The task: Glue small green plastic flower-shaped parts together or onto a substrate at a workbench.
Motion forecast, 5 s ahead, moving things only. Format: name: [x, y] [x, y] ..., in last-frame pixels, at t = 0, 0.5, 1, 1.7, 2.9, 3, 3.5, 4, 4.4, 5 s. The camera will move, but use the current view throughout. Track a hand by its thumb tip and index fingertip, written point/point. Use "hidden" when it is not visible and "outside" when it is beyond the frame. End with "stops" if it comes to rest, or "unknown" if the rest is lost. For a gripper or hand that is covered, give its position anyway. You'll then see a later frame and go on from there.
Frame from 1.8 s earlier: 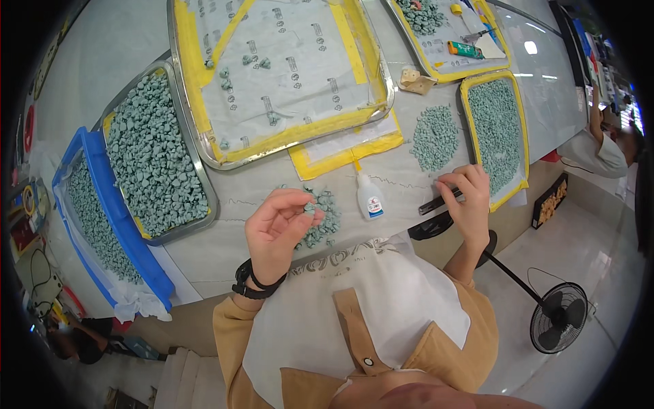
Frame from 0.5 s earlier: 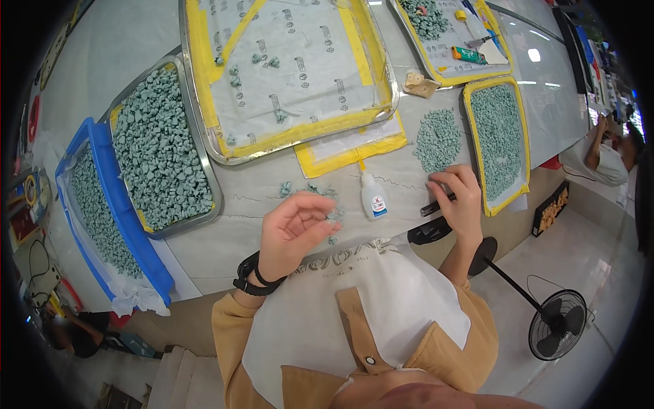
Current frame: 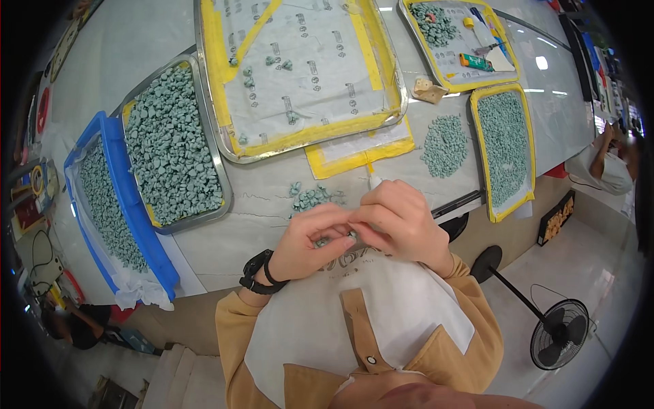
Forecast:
small green plastic flower cluster: [352, 233] [347, 223] [339, 215] [333, 214] [319, 204] [320, 204] [338, 218] stops
left hand: [347, 242]/[359, 218] [343, 238]/[352, 208] [332, 225]/[335, 207] [325, 222]/[329, 207] [314, 213]/[314, 194] [315, 213]/[315, 195] [329, 226]/[339, 208] [331, 227]/[333, 204] [331, 228]/[334, 205] [331, 227]/[333, 212]
right hand: [360, 223]/[359, 216] [356, 226]/[366, 213] [342, 219]/[350, 213] [345, 221]/[345, 212] [356, 216]/[353, 212] [353, 216]/[349, 212] [356, 216]/[357, 209] [348, 217]/[346, 210] stops

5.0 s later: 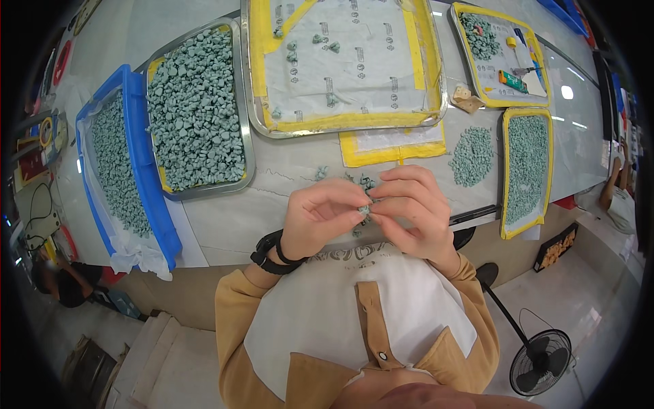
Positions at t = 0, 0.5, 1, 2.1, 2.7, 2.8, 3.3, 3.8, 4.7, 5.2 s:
white glue bottle with yellow nozzle: [406, 210] [406, 210] [406, 210] [440, 245] [416, 244] [417, 243] [418, 239] [409, 237] [407, 203] [404, 209]
small green plastic flower cluster: [364, 210] [361, 207] [353, 179] hidden [358, 190] [356, 187] [357, 191] [357, 191] [350, 192] [357, 196]
left hand: [355, 218]/[361, 203] [352, 215]/[360, 202] [341, 192]/[344, 164] [340, 205]/[358, 187] [346, 193]/[353, 174] [343, 192]/[350, 172] [346, 199]/[358, 177] [347, 200]/[357, 177] [341, 199]/[350, 178] [345, 202]/[357, 181]
right hand: [377, 213]/[377, 204] [371, 215]/[375, 210] [382, 207]/[389, 199] [418, 254]/[432, 202] [394, 279]/[382, 209] [395, 276]/[382, 207] [389, 255]/[379, 211] [374, 242]/[373, 207] [416, 194]/[409, 182] [449, 159]/[453, 154]

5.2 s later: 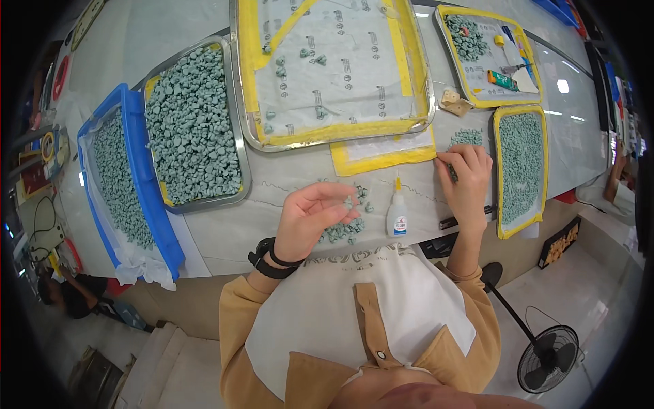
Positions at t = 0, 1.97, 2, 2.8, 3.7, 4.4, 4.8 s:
small green plastic flower cluster: [348, 203] [353, 207] [353, 207] [354, 209] hidden [259, 67] [259, 67]
left hand: [337, 210]/[348, 189] [344, 216]/[352, 193] [344, 216]/[352, 194] [346, 216]/[354, 196] [316, 178]/[315, 132] [334, 253]/[333, 187] [351, 244]/[351, 180]
right hand: [440, 162]/[443, 157] [368, 209]/[361, 199] [366, 209]/[360, 199] [365, 216]/[366, 208] [410, 207]/[411, 184] [372, 228]/[359, 204] [361, 235]/[356, 220]

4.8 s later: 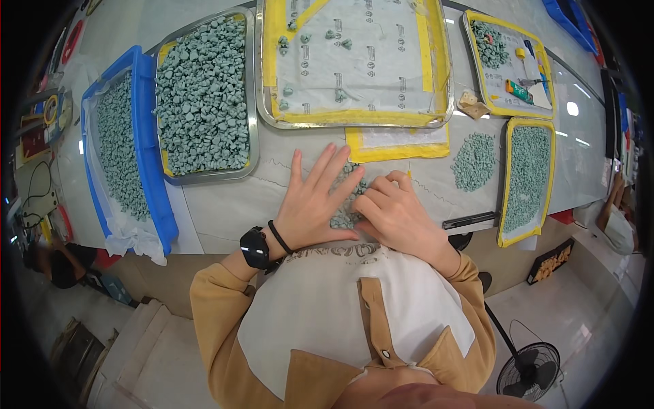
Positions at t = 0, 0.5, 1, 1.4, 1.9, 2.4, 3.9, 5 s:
white glue bottle with yellow nozzle: [403, 208] [403, 208] [403, 208] [403, 208] [403, 208] [441, 254] [424, 236] [419, 201]
small green plastic flower cluster: hidden hidden [366, 219] [368, 208] [362, 194] [356, 201] [360, 195] [357, 196]
left hand: [354, 234]/[363, 169] [358, 228]/[369, 180] [357, 216]/[374, 201] [360, 216]/[373, 200] [352, 205]/[362, 188] [348, 211]/[350, 191] [350, 205]/[355, 187] [350, 206]/[356, 187]
right hand: [365, 226]/[363, 210] [374, 219]/[375, 211] [375, 221]/[377, 214] [376, 214]/[376, 204] [408, 235]/[419, 190] [427, 287]/[412, 236] [396, 235]/[384, 211] [459, 170]/[462, 165]

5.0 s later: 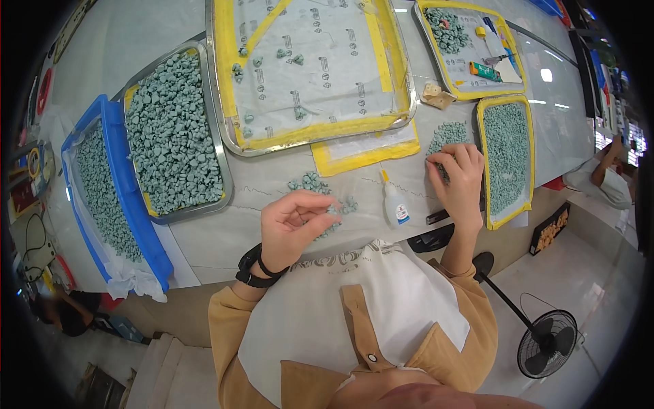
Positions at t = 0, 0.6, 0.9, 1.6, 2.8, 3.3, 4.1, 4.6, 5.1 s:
small green plastic flower cluster: [332, 210] [350, 227] [352, 234] [348, 229] [345, 221] [345, 218] [346, 221] [343, 215] [341, 219]
left hand: [327, 220]/[329, 201] [341, 234]/[351, 216] [343, 237]/[353, 220] [337, 234]/[348, 220] [337, 230]/[343, 214] [335, 226]/[342, 215] [334, 226]/[343, 215] [332, 224]/[341, 211] [327, 221]/[340, 210]
right hand: [434, 164]/[436, 159] [397, 202]/[395, 196] [360, 228]/[357, 221] [361, 232]/[355, 224] [357, 223]/[355, 216] [355, 223]/[355, 216] [351, 224]/[357, 216] [351, 220]/[353, 213] [351, 218]/[353, 216]

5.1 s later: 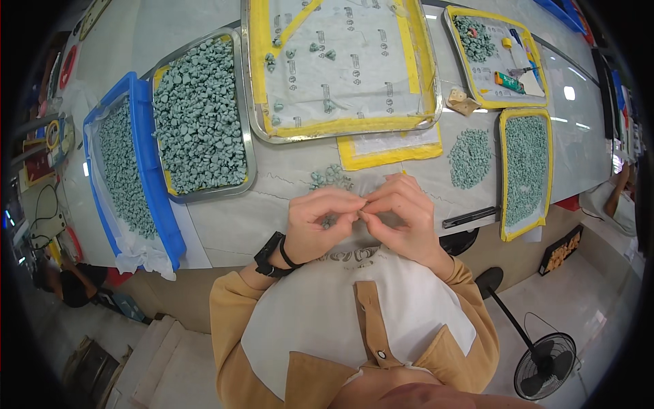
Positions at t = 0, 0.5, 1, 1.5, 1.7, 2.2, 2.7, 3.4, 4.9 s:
white glue bottle with yellow nozzle: hidden [412, 204] [426, 229] [432, 254] [426, 249] [419, 242] [416, 239] [413, 206] hidden
small green plastic flower cluster: [359, 213] [275, 47] stops
small green plastic flower cluster: hidden hidden [372, 199] [359, 198] [357, 196] [358, 200] [358, 198] [351, 196] [372, 217]
left hand: [346, 213]/[359, 203] [358, 209]/[373, 183] [361, 204]/[371, 196] [349, 209]/[361, 184] [352, 208]/[359, 187] [356, 213]/[360, 190] [354, 210]/[358, 187] [347, 206]/[350, 183] [367, 227]/[377, 195]
right hand: [369, 212]/[372, 209] [407, 223]/[410, 175] [389, 253]/[414, 203] [410, 288]/[392, 225] [398, 274]/[384, 218] [386, 251]/[376, 214] [386, 249]/[377, 210] [510, 154]/[511, 142] [385, 214]/[382, 204]

